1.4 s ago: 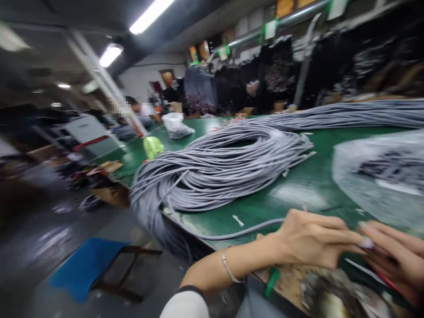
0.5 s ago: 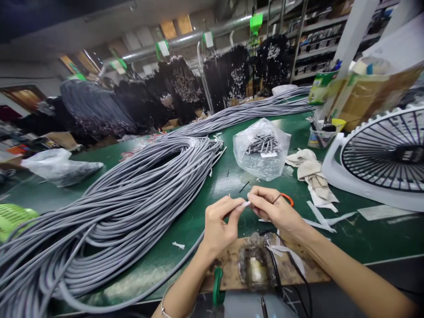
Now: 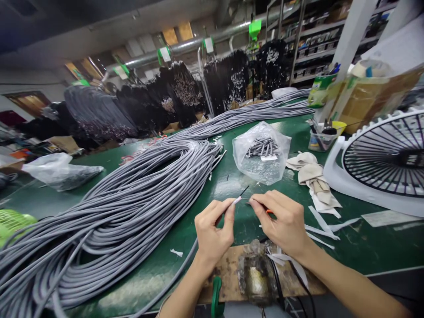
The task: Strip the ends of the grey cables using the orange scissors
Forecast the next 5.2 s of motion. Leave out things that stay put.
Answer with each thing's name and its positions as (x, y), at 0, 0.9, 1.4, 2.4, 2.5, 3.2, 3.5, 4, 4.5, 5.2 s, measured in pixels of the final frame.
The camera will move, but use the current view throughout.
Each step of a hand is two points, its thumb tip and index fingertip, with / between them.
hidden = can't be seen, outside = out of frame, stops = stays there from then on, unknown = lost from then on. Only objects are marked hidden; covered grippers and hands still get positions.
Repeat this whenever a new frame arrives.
orange scissors: (269, 212) (269, 212) (269, 212) (269, 212) (269, 212) (269, 212) (266, 209) (264, 191) (250, 215) (250, 206)
grey cable: (182, 268) (189, 262) (188, 260) (187, 268) (189, 261) (169, 293) (160, 299) (151, 307) (168, 298) (148, 312)
thin metal pick tool: (249, 202) (257, 203) (261, 204) hidden hidden (239, 226) (238, 234) stops
left hand: (234, 208)/(239, 200) (240, 214)/(245, 207) (246, 215)/(249, 206) (240, 212)/(245, 211) (243, 217)/(250, 214) (231, 200)/(232, 195) (226, 200)/(227, 188) (226, 198)/(230, 193) (239, 213)/(247, 206) (228, 200)/(233, 203)
right hand: (253, 202)/(250, 203) (253, 207)/(249, 198) (250, 203)/(254, 211) (250, 212)/(246, 217) (252, 208)/(249, 214) (240, 223)/(239, 224) (277, 207)/(273, 208) (259, 197)/(259, 195) (257, 218)/(253, 219) (248, 206)/(252, 203)

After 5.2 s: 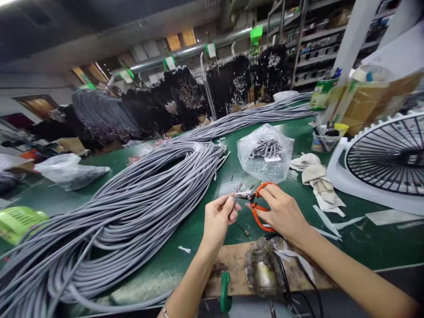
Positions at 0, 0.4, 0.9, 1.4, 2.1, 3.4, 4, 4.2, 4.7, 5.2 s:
orange scissors: (257, 202) (267, 197) (268, 199) (266, 202) (270, 200) (271, 204) (267, 193) (263, 210) (257, 213) (264, 198)
grey cable: (166, 297) (166, 294) (173, 290) (175, 286) (180, 281) (187, 276) (180, 281) (179, 281) (181, 280) (153, 316)
left hand: (236, 196)/(240, 200) (239, 197)/(240, 196) (243, 200)/(244, 199) (243, 202)/(245, 200) (246, 204)/(247, 202) (255, 206)/(256, 196) (247, 208)/(247, 202) (238, 207)/(238, 212) (237, 209)/(241, 218) (232, 207)/(232, 210)
right hand: (254, 203)/(258, 200) (253, 198)/(261, 203) (251, 206)/(257, 201) (254, 209)/(258, 204) (253, 206)/(259, 204) (255, 206)/(261, 203) (254, 202)/(260, 200) (250, 210)/(261, 209) (253, 214)/(260, 216) (261, 198)/(269, 204)

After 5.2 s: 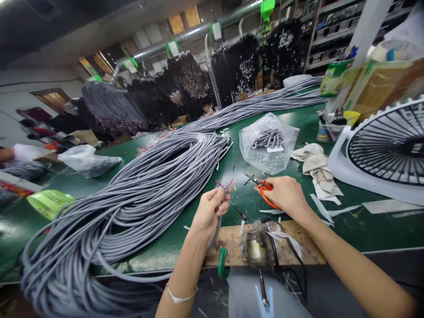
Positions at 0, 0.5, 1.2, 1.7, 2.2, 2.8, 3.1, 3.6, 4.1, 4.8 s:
orange scissors: (263, 187) (273, 195) stops
grey cable: (162, 277) outside outside outside outside outside outside outside outside hidden
grey cable: hidden hidden (155, 222) (134, 245) (142, 266) (175, 242) (170, 300) outside (182, 295) (177, 262)
thin metal pick tool: (238, 211) (226, 217) (229, 212) (235, 205) (230, 205) (234, 197) (231, 198) (236, 195) (247, 188) (255, 171)
left hand: (227, 192)/(229, 196) (205, 314)/(208, 303) (173, 215)/(165, 207) (151, 233)/(154, 232) (126, 266)/(135, 256) (171, 261)/(173, 253) outside/(158, 317) (208, 223)/(220, 222) unknown
right hand: (259, 187)/(267, 192) (238, 209)/(244, 208) (238, 201)/(235, 204) (250, 201)/(238, 201) (251, 202)/(240, 204) (256, 201)/(242, 201) (255, 206)/(241, 206) (249, 199)/(240, 199) (244, 190)/(242, 192) (247, 177)/(248, 176)

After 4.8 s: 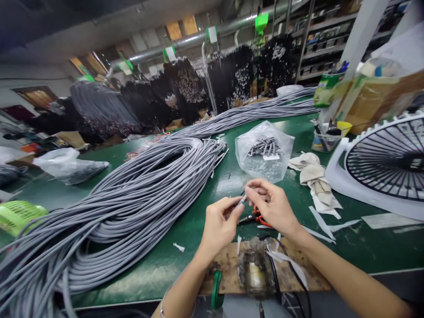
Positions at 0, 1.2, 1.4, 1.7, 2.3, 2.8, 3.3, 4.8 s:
grey cable: (162, 299) (153, 296) (182, 267) (182, 269) (184, 264) (222, 198) (183, 262) (179, 274)
thin metal pick tool: (258, 193) (245, 199) (250, 200) (244, 203) (247, 200) (239, 197) (239, 201) (251, 196)
left hand: (244, 205)/(247, 199) (235, 200)/(239, 196) (236, 203)/(240, 195) (238, 204)/(242, 198) (235, 204)/(240, 198) (230, 196)/(230, 187) (224, 198)/(230, 195) (234, 201)/(239, 195)
right hand: (246, 192)/(247, 189) (244, 199)/(244, 209) (243, 199)/(245, 212) (244, 204)/(243, 209) (243, 202)/(242, 208) (243, 199)/(241, 202) (239, 204)/(237, 206) (245, 196)/(243, 200)

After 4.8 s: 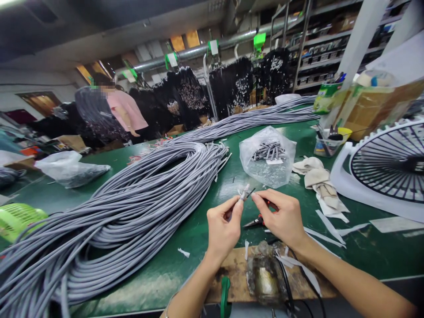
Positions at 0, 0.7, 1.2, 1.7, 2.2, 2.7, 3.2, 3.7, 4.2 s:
grey cable: (189, 278) (232, 209) (195, 268) (195, 265) (196, 260) (199, 266) (239, 207) (250, 211) (245, 201)
thin metal pick tool: (260, 198) (254, 202) (258, 200) (256, 201) (257, 201) (261, 197) (264, 198) (271, 196) (271, 217)
left hand: (243, 203)/(247, 197) (244, 205)/(248, 198) (239, 199)/(239, 195) (244, 204)/(245, 199) (244, 205)/(245, 199) (246, 204)/(246, 200) (251, 202)/(252, 205) (255, 208)/(255, 219) (255, 204)/(251, 209)
right hand: (254, 197)/(251, 202) (251, 202)/(249, 207) (255, 203)/(254, 210) (253, 200)/(252, 204) (254, 199)/(254, 203) (257, 197)/(259, 198) (254, 199)/(251, 203) (256, 199)/(247, 193) (255, 200)/(254, 206)

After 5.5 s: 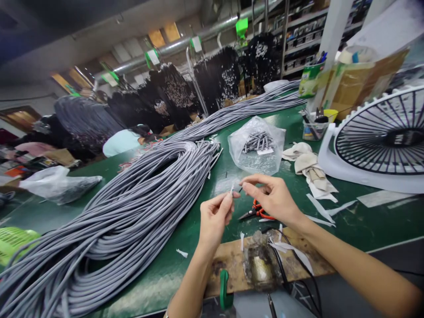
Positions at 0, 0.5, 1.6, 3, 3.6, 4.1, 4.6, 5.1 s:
orange scissors: (258, 211) (258, 211) (258, 211) (258, 211) (258, 211) (258, 211) (250, 186) (244, 195)
grey cable: (229, 196) (194, 257) (193, 265) (189, 272) (225, 198) (217, 196) (211, 192) (220, 197)
thin metal pick tool: (248, 186) (253, 198) (256, 210) (248, 214) (250, 207) (241, 223) (244, 232) (244, 232)
left hand: (234, 195)/(242, 194) (238, 202)/(244, 199) (236, 200)/(241, 197) (225, 197)/(230, 186) (232, 199)/(233, 192) (221, 193)/(223, 188) (216, 191)/(221, 188) (226, 195)/(230, 204)
right hand: (244, 186)/(241, 188) (241, 195)/(245, 203) (243, 197)/(241, 201) (239, 215)/(241, 229) (234, 201)/(241, 207) (252, 219)/(249, 220) (251, 191)/(253, 190) (243, 197)/(246, 192)

